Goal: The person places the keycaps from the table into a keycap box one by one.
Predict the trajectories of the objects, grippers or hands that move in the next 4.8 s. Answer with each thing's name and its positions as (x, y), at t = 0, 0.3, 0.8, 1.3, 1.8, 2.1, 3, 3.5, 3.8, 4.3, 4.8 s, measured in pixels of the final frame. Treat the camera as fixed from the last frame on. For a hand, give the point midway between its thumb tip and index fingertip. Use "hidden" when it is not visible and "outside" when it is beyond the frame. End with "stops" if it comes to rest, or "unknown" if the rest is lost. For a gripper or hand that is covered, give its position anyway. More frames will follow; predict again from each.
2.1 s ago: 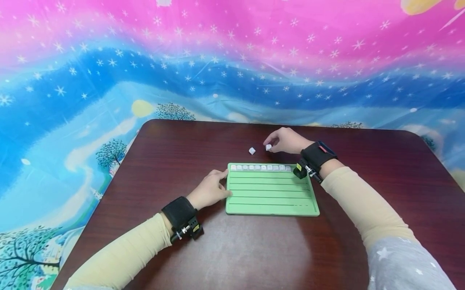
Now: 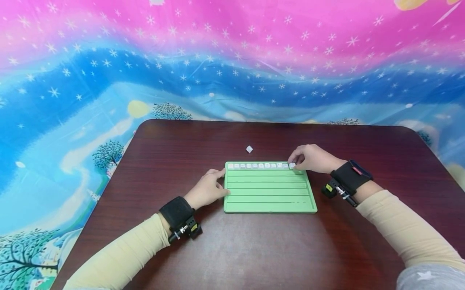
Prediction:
right hand: (295, 167) (295, 167) (295, 168) (294, 168) (296, 159) (290, 152) (257, 149) (248, 151) (248, 152) (251, 151) (257, 150)

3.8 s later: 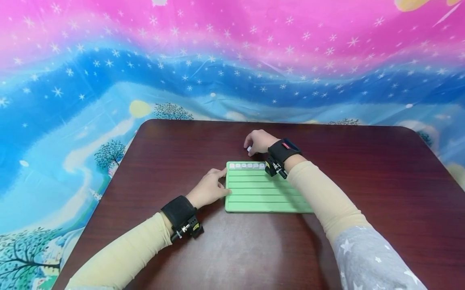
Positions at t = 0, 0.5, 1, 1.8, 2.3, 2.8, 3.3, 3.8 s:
small white keycap: (249, 148) (251, 148) (257, 147) (280, 150) (297, 159) (301, 163) stops
right hand: (249, 152) (253, 151) (258, 150) (281, 153) (298, 161) (301, 165) stops

